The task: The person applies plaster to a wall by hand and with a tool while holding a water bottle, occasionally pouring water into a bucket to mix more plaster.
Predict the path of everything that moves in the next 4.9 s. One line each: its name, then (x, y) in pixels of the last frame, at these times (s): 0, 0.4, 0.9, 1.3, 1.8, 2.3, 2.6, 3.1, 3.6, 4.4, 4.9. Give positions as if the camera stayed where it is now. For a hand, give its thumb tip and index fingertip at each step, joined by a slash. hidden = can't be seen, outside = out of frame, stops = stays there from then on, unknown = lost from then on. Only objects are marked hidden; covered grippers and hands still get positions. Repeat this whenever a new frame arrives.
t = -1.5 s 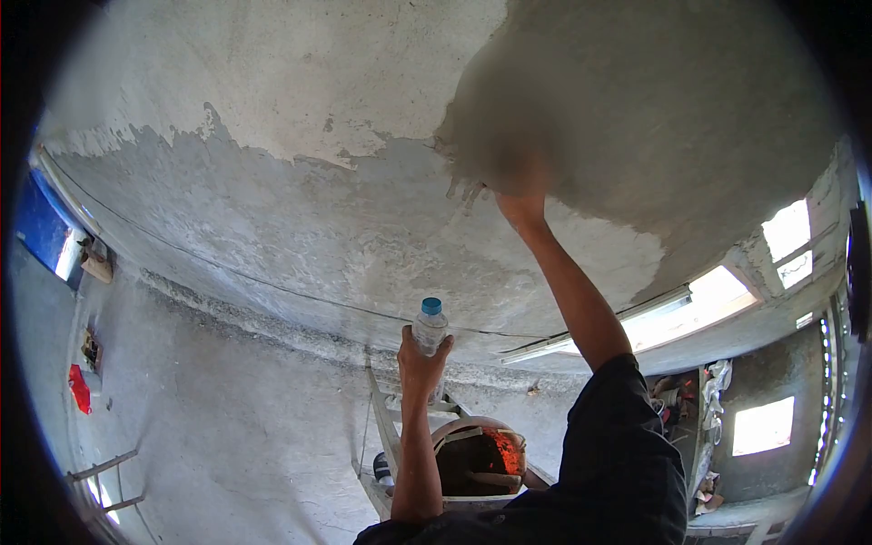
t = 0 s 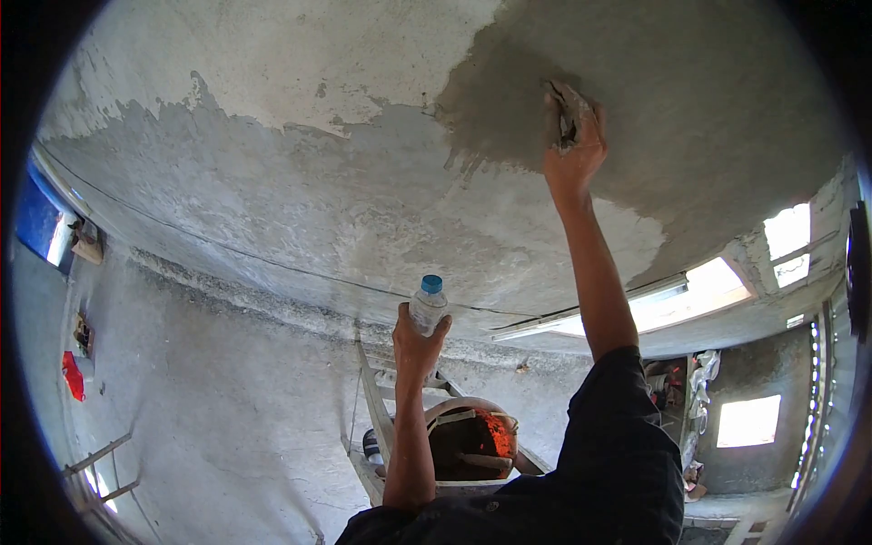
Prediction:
clear plastic water bottle with blue cap: (428, 307) (426, 306) (426, 307) (430, 308) (430, 307) (428, 308) (433, 308) (430, 306) (485, 352) (440, 465) (446, 465)
dark plaster-covered smoothing pad: (564, 116) (528, 79) (527, 98) (579, 54) (541, 100) (499, 187) (608, 111) (513, 334) (595, 447) (541, 444) (557, 440)
left hand: (448, 319)/(422, 310) (446, 319)/(419, 310) (446, 320)/(420, 310) (449, 321)/(423, 311) (448, 321)/(421, 311) (447, 322)/(421, 311) (450, 323)/(425, 312) (447, 320)/(419, 308) (500, 358)/(482, 336) (467, 459)/(441, 450) (465, 458)/(442, 449)
right hand: (557, 105)/(557, 87) (525, 101)/(513, 86) (518, 123)/(503, 106) (564, 67)/(562, 38) (531, 129)/(521, 101) (505, 194)/(484, 179) (597, 131)/(598, 110) (515, 334)/(508, 323) (602, 442)/(600, 434) (540, 441)/(538, 435) (556, 440)/(558, 433)

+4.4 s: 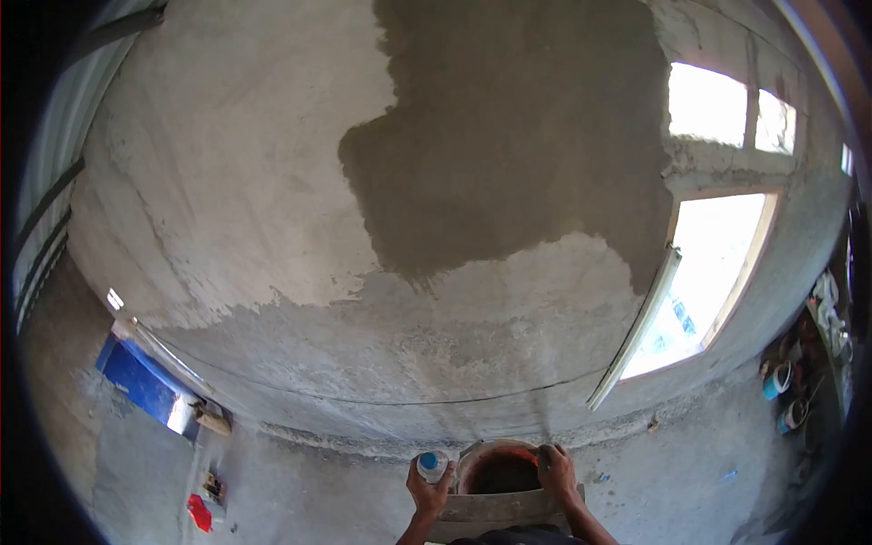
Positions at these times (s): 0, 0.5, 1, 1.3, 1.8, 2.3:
dark plaster-covered smoothing pad: (548, 456) (564, 451) (552, 452) (551, 453) (560, 461) (562, 457)
right hand: (543, 454)/(542, 449) (563, 450)/(564, 444) (553, 449)/(556, 442) (549, 452)/(551, 444) (561, 457)/(563, 448) (564, 458)/(569, 448)

